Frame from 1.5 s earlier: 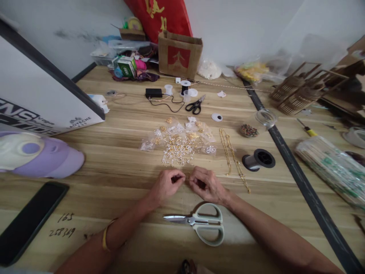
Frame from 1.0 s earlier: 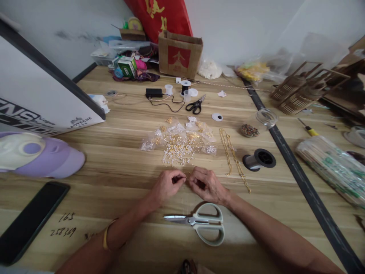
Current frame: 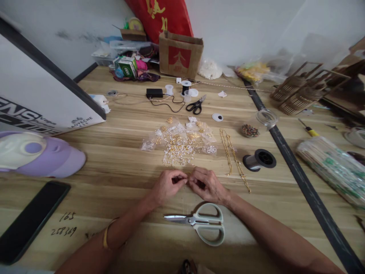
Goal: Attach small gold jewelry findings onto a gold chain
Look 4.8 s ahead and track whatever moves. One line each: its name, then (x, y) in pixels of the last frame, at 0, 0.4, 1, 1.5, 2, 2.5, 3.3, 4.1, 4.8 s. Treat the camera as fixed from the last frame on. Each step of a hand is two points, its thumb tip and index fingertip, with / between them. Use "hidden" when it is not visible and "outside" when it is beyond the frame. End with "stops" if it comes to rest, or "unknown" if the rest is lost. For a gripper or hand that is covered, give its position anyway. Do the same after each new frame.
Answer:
right hand: (191, 183)/(191, 186) (191, 183)/(191, 185) (190, 183)/(190, 185) (199, 167)/(199, 168) (195, 174)/(194, 171) (195, 172)/(196, 175) (196, 172)/(196, 174) (188, 180)/(189, 180) (188, 178)/(189, 181)

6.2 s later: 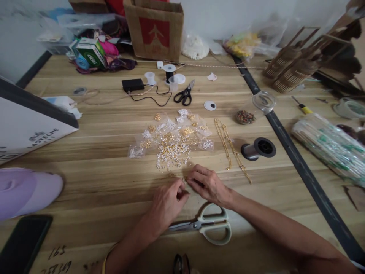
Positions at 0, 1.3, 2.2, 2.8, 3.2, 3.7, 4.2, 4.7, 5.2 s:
thin strand with small gold findings: (185, 181) (186, 189) (184, 188) (186, 189) (186, 189) (185, 188) (186, 189) (184, 185) (184, 185)
left hand: (185, 195)/(184, 195) (185, 185)/(187, 183) (180, 184)/(182, 185) (181, 185)/(185, 187) (184, 185)/(188, 189) (180, 186)/(185, 190) (188, 185)/(182, 184) stops
right hand: (190, 182)/(188, 183) (194, 178)/(193, 177) (198, 176)/(198, 175) (201, 178)/(197, 180) (201, 179)/(197, 181) (197, 179)/(197, 178) (197, 178)/(197, 180) (196, 179)/(196, 181) (196, 181)/(195, 183)

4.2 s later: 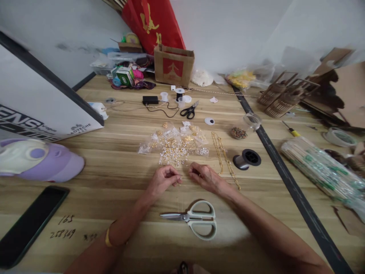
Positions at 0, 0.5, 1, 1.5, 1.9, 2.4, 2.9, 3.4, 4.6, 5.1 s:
left hand: (183, 177)/(178, 177) (181, 175)/(177, 176) (182, 175)/(178, 176) (184, 179)/(181, 180) (183, 179)/(182, 181) (183, 176)/(184, 177) (179, 180)/(182, 176) (178, 186)/(180, 189) (178, 180)/(180, 183) (177, 176)/(177, 180)
right hand: (191, 174)/(190, 176) (190, 175)/(190, 178) (190, 177)/(189, 179) (188, 178)/(188, 179) (186, 183)/(186, 181) (189, 176)/(189, 179) (189, 175)/(190, 178) (192, 180)/(191, 183) (191, 183)/(190, 186) (191, 183)/(191, 186)

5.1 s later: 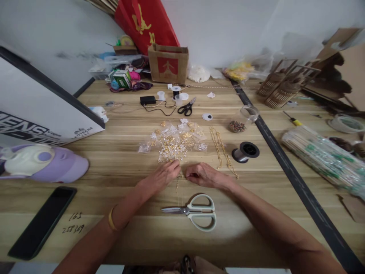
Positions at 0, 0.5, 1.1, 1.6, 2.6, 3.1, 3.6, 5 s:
left hand: (175, 172)/(176, 176) (181, 169)/(180, 171) (182, 167)/(182, 168) (182, 166)/(183, 168) unknown

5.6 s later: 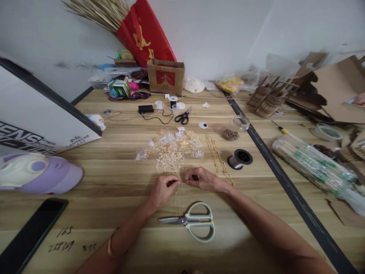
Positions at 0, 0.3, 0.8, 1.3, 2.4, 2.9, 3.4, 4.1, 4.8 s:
right hand: (188, 183)/(187, 184) (188, 183)/(187, 184) (186, 182)/(186, 184) (185, 182)/(186, 183) (185, 183)/(186, 185) (184, 186)/(185, 188) (183, 186)/(183, 187) (185, 179)/(184, 174) (185, 180)/(182, 180)

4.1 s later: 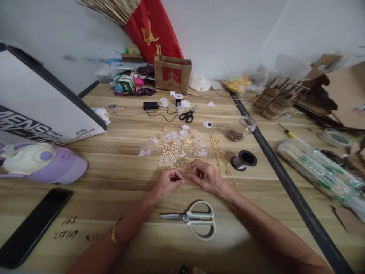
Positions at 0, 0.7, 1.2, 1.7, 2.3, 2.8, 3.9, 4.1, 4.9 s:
right hand: (189, 176)/(187, 172) (188, 178)/(185, 178) (185, 179)/(183, 180) stops

